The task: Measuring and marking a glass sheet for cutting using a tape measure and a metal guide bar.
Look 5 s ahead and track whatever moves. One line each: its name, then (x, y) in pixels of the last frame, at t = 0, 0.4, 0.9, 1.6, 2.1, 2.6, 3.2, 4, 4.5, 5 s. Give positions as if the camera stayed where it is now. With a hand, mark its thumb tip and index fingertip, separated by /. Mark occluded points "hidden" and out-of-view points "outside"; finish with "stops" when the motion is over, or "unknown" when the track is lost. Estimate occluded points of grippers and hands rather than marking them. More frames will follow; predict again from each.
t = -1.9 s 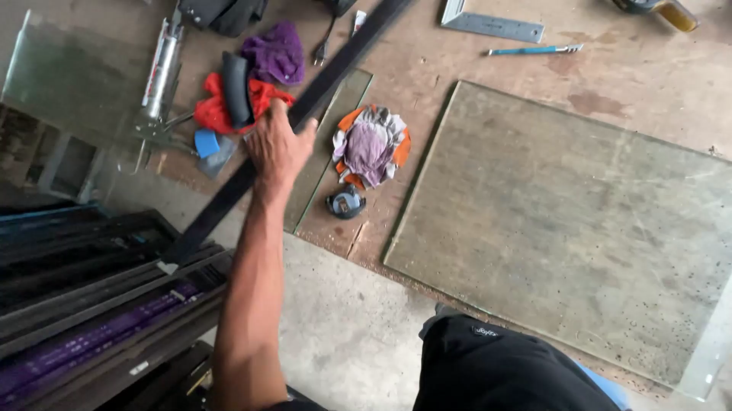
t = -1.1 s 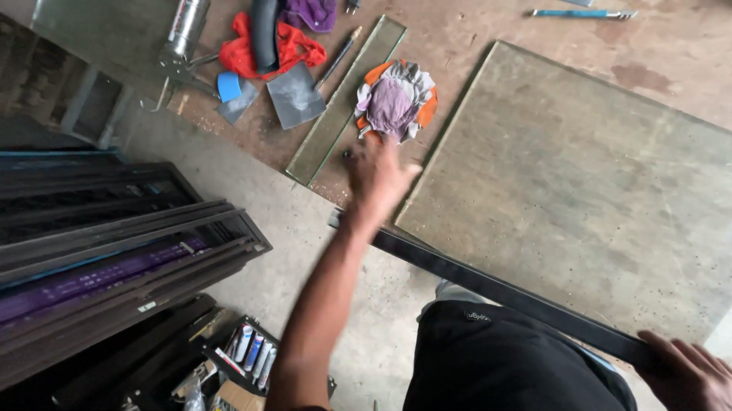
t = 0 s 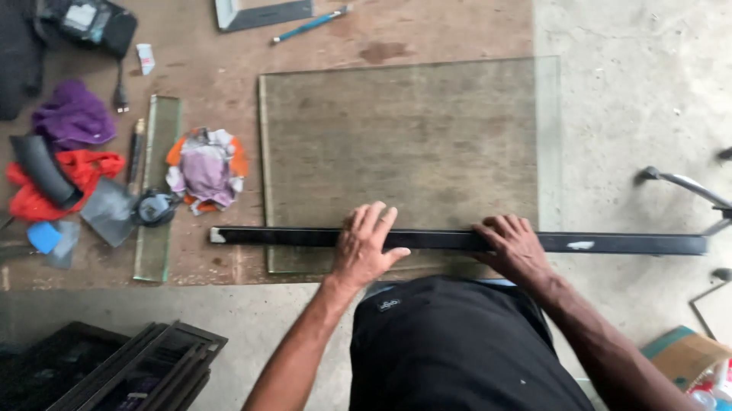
long black metal guide bar: (457, 241) (467, 241) (469, 225) (465, 224) (454, 224) stops
left hand: (410, 252)/(394, 211) (413, 252)/(413, 227) (411, 242)/(410, 218) (406, 240)/(401, 215) stops
right hand: (477, 257)/(474, 227) (567, 265)/(586, 226) (574, 235)/(576, 211) (566, 235)/(564, 208) stops

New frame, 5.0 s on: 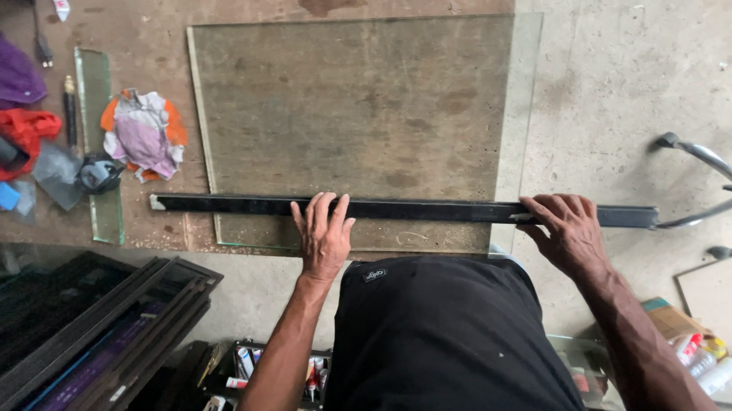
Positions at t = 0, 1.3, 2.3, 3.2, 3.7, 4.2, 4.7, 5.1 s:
yellow and black clamp: hidden hidden hidden outside outside (516, 178) (524, 296) (563, 301)
left hand: (352, 222)/(347, 199) (232, 208)/(210, 212) (238, 208)/(195, 208) outside outside (497, 205)/(533, 160) (526, 310)/(536, 271) (457, 237)/(452, 204)
right hand: (520, 226)/(521, 200) (533, 222)/(534, 195) (537, 227)/(540, 184) (590, 255)/(603, 231) (619, 231)/(625, 211) (525, 233)/(576, 143) (542, 334)/(523, 274) (561, 333)/(560, 286)

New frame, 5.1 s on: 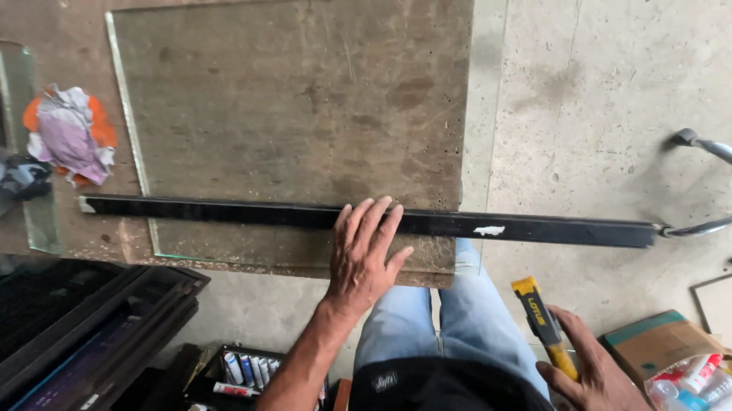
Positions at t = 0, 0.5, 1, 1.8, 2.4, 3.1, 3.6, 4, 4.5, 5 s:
long black metal guide bar: (366, 219) (374, 222) (381, 230) (375, 230) stops
yellow and black clamp: (543, 325) (536, 303) (529, 307) (521, 293) (512, 279) (567, 336) (567, 333) (538, 302) (528, 291) (525, 286)
left hand: (411, 247)/(400, 209) (409, 226)/(408, 212) (410, 228)/(409, 214) (409, 226)/(409, 212) (408, 224)/(407, 211) (403, 220)/(408, 209) stops
right hand: (538, 365)/(541, 307) (534, 335)/(535, 282) (528, 335)/(530, 282) (528, 314)/(520, 275) (512, 290)/(506, 261) (561, 356)/(559, 308) (560, 359)/(556, 306) (530, 327)/(534, 274) (522, 310)/(520, 271) (520, 304)/(519, 264)

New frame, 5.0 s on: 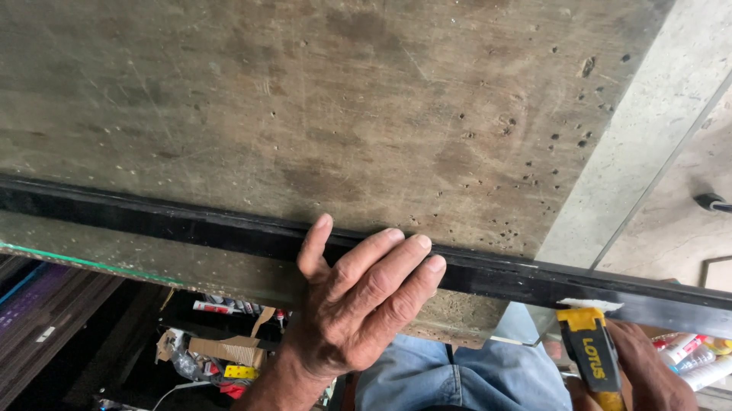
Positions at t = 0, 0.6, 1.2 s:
right hand: (577, 380)/(588, 318) (565, 365)/(582, 320) (549, 388)/(567, 320)

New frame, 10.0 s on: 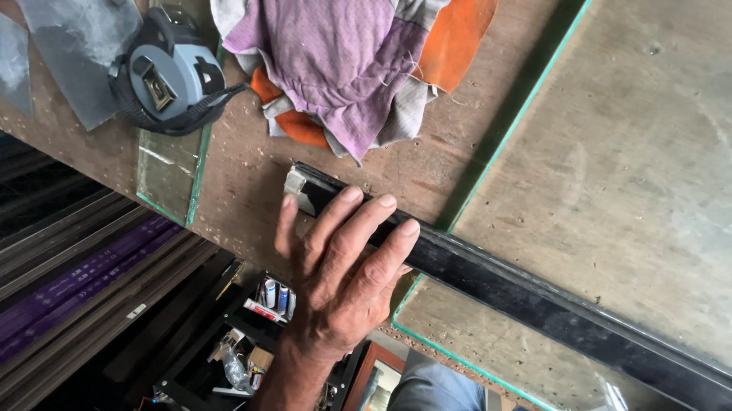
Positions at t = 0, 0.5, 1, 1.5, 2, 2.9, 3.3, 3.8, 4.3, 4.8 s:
long black metal guide bar: (618, 348) (631, 354) (653, 326) outside outside stops
grey and black tape measure: (172, 80) (172, 80) (172, 80) (172, 80) (172, 80) (172, 80) (172, 80) outside outside outside
left hand: (409, 257)/(413, 229) (410, 271)/(413, 229) outside/(586, 357) outside/(627, 356) outside/(676, 402) outside/(648, 395) (293, 181)/(172, 142) (54, 157)/outside outside outside

